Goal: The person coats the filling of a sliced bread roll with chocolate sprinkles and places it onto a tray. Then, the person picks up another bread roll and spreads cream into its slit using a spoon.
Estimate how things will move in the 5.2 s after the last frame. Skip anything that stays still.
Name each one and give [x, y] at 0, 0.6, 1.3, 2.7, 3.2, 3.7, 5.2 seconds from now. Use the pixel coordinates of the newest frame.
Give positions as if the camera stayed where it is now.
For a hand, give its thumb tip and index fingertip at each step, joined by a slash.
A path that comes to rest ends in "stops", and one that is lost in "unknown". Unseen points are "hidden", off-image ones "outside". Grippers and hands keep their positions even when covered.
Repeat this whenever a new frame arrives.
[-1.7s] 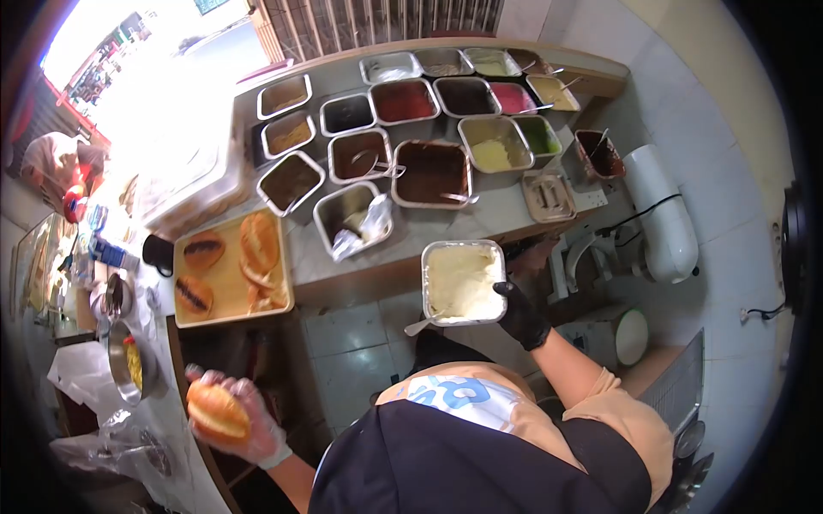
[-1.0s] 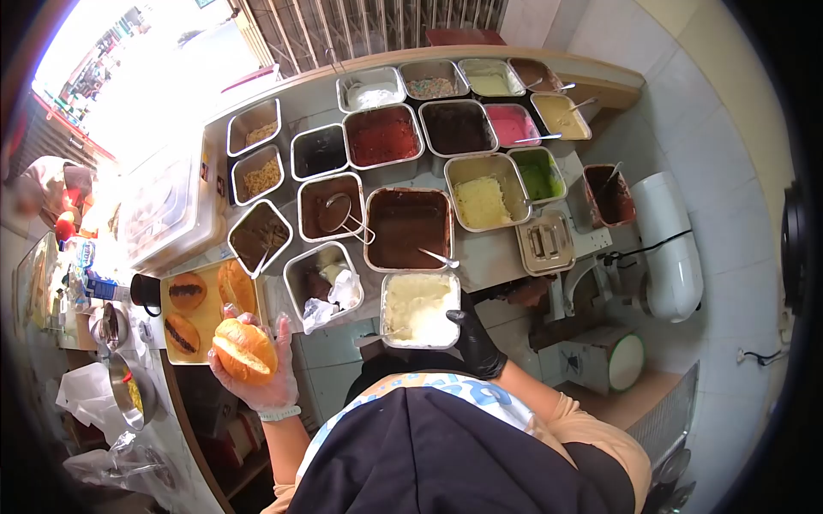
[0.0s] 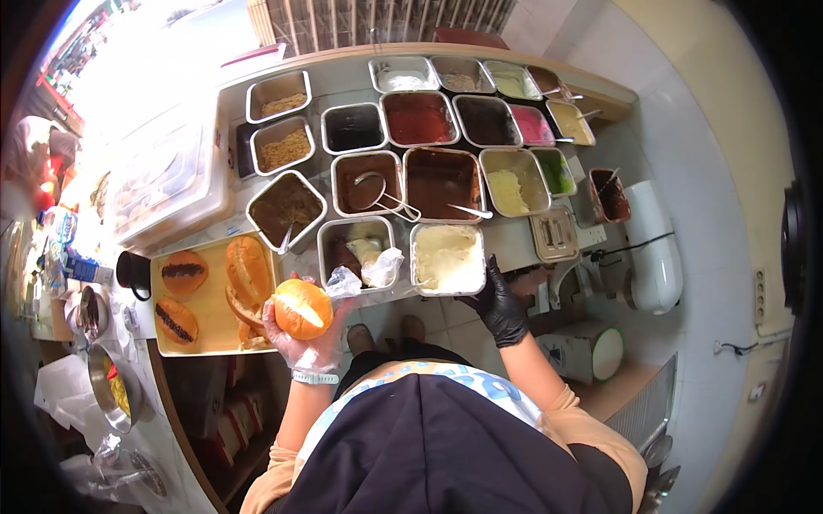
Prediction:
sliced bread roll: [302, 308] [287, 318] [264, 352] [210, 413] [188, 427] [201, 386] [183, 390]
steel pan of brown topping: [285, 209] [285, 209] [285, 209] [285, 209] [267, 217] [311, 52] [330, 87]
left hand: [268, 305]/[295, 276] [258, 308]/[287, 279] [235, 352]/[250, 309] [190, 421]/[189, 387] [174, 434]/[167, 402] [183, 395]/[180, 360] [231, 315]/[232, 299]
right hand: [495, 257]/[467, 251] [539, 269]/[520, 268] [536, 269]/[537, 276] [323, 250]/[269, 182] [302, 229]/[232, 182] [333, 79]/[307, 21] [347, 104]/[321, 61]

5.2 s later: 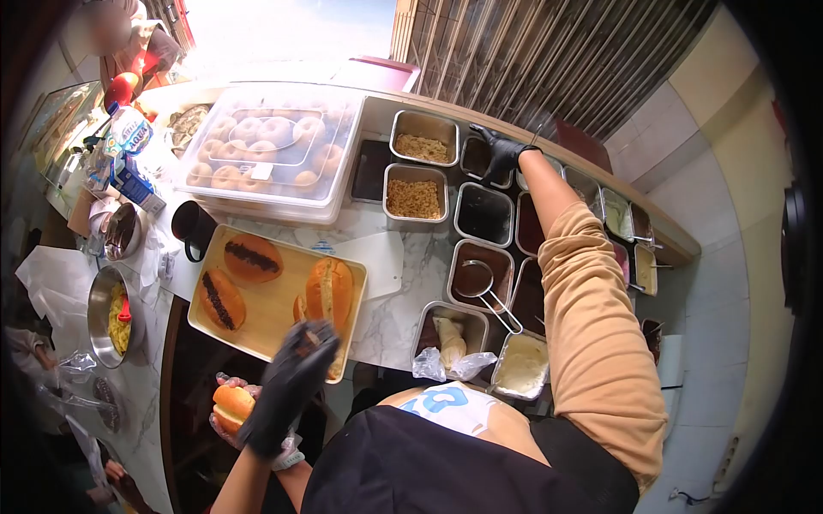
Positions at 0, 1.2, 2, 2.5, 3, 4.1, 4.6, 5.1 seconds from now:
sliced bread roll: [233, 409] [273, 420] [266, 397] [380, 385] [388, 414] [494, 446] [489, 442] [487, 442]
long metal spoon: hidden hidden hidden [499, 392] [549, 376] [555, 383] [541, 395] [540, 409]
steel pan of brown topping: [481, 158] hidden hidden [501, 166] stops
left hand: [319, 355]/[331, 342] [231, 413]/[242, 370] [235, 394]/[254, 357] [359, 364]/[395, 347] [368, 406]/[392, 376] [483, 444]/[497, 409] [478, 439]/[494, 406] [477, 438]/[494, 406]
right hand: [489, 182]/[479, 124] [463, 154]/[466, 138] [444, 151]/[445, 115] [555, 411]/[566, 390] [568, 365]/[564, 361] [565, 405]/[560, 401] [557, 413]/[550, 411] [557, 420]/[554, 416]

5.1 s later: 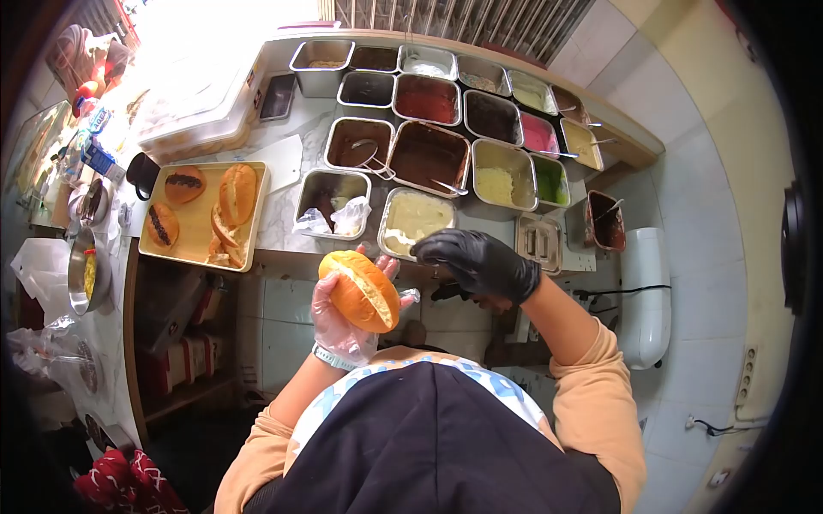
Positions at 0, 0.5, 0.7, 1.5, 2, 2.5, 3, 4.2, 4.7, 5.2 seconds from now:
sliced bread roll: [359, 290] [364, 286] [369, 283] [375, 280] stops
long metal spoon: [410, 242] [445, 216] [442, 223] [441, 237] [443, 233] [450, 229] [450, 194] [441, 214] [422, 209] [439, 232]
left hand: [335, 275]/[364, 249] [341, 269]/[369, 245] [348, 269]/[370, 244] [352, 266]/[374, 239] stops
right hand: [440, 259]/[424, 245] [476, 188]/[480, 189] [470, 195]/[471, 193] [470, 208]/[465, 201] [462, 196]/[456, 193] [460, 194]/[460, 192] [459, 161]/[451, 149] [434, 196]/[425, 179] [436, 241]/[434, 233] [459, 235]/[452, 227]

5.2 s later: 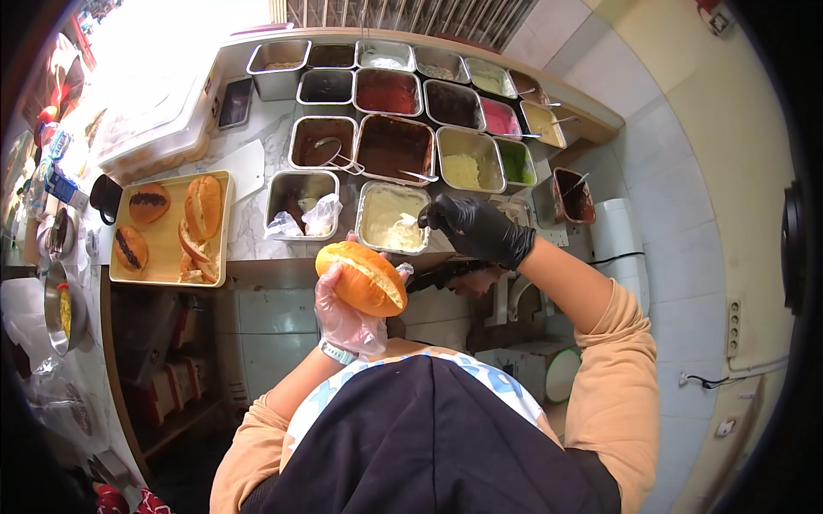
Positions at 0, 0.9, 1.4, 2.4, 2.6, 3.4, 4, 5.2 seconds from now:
sliced bread roll: [361, 278] [372, 278] [376, 278] [382, 275] [384, 275] [387, 274] [394, 274] [394, 275]
long metal spoon: [415, 221] [430, 211] [437, 223] [428, 233] [438, 244] [451, 220] [452, 218] [460, 197]
left hand: [337, 266]/[354, 239] [351, 267]/[366, 240] [355, 264]/[370, 239] [362, 257]/[378, 235] [364, 258]/[381, 237] [368, 257]/[385, 237] stops
right hand: [435, 222]/[429, 215] [438, 195]/[441, 196] [451, 215]/[456, 209] [453, 220]/[453, 221] [456, 226]/[458, 219] [461, 238]/[462, 231] [474, 217]/[475, 208] [473, 195]/[482, 184]

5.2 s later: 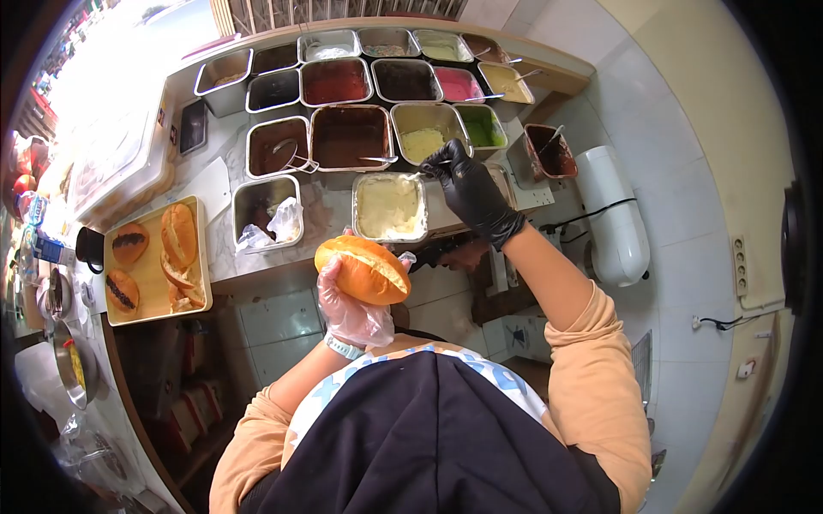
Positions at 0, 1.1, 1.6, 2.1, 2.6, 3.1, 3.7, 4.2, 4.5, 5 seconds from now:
long metal spoon: [419, 175] [414, 207] [433, 227] [424, 228] [428, 235] [450, 257] [458, 208] [451, 246] [442, 219] [431, 222]
left hand: [338, 259]/[351, 233] [335, 256]/[352, 231] [330, 255]/[348, 230] [335, 255]/[352, 231] [341, 254]/[357, 229] [340, 249]/[358, 226] [352, 251]/[366, 229] [354, 249]/[371, 229] [351, 251]/[368, 229] [340, 244]/[368, 226]
right hand: [432, 170]/[439, 157] [447, 215]/[447, 199] [464, 263]/[460, 248] [453, 260]/[450, 246] [453, 271]/[450, 243] [482, 295]/[480, 271] [483, 242]/[483, 222] [470, 270]/[477, 271] [459, 252]/[457, 241] [465, 231]/[464, 224]

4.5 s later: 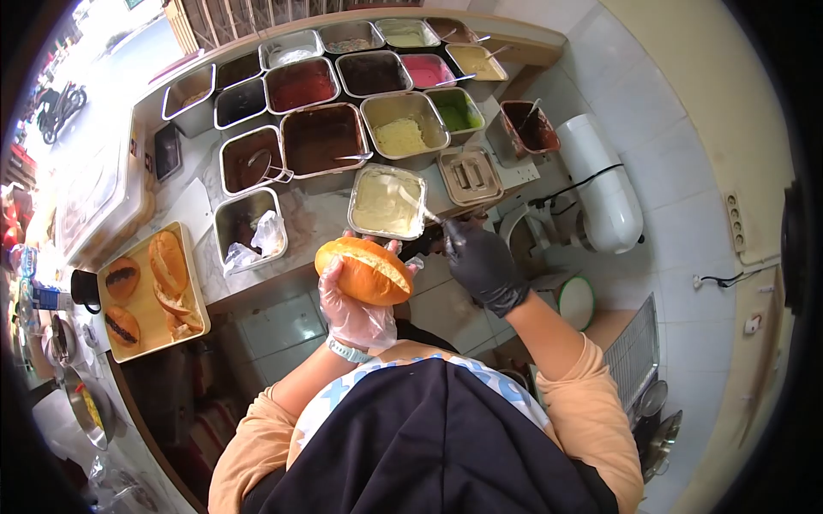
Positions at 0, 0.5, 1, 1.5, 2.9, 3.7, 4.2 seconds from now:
sliced bread roll: [364, 270] [359, 267] [337, 283] [363, 279] [352, 264] [240, 298] [241, 299]
long metal spoon: [426, 212] [415, 216] [423, 202] [439, 197] [408, 237] [354, 273] [347, 283]
left hand: [336, 259]/[351, 233] [325, 253]/[351, 230] [300, 278]/[324, 252] [355, 290]/[349, 247] [382, 296]/[328, 221] [272, 335]/[214, 258] [272, 335]/[214, 255]
right hand: [447, 244]/[444, 232] [451, 221]/[449, 214] [465, 213]/[462, 210] [464, 216]/[463, 207] [478, 238]/[468, 234] [439, 290]/[418, 287] [429, 304]/[412, 300]

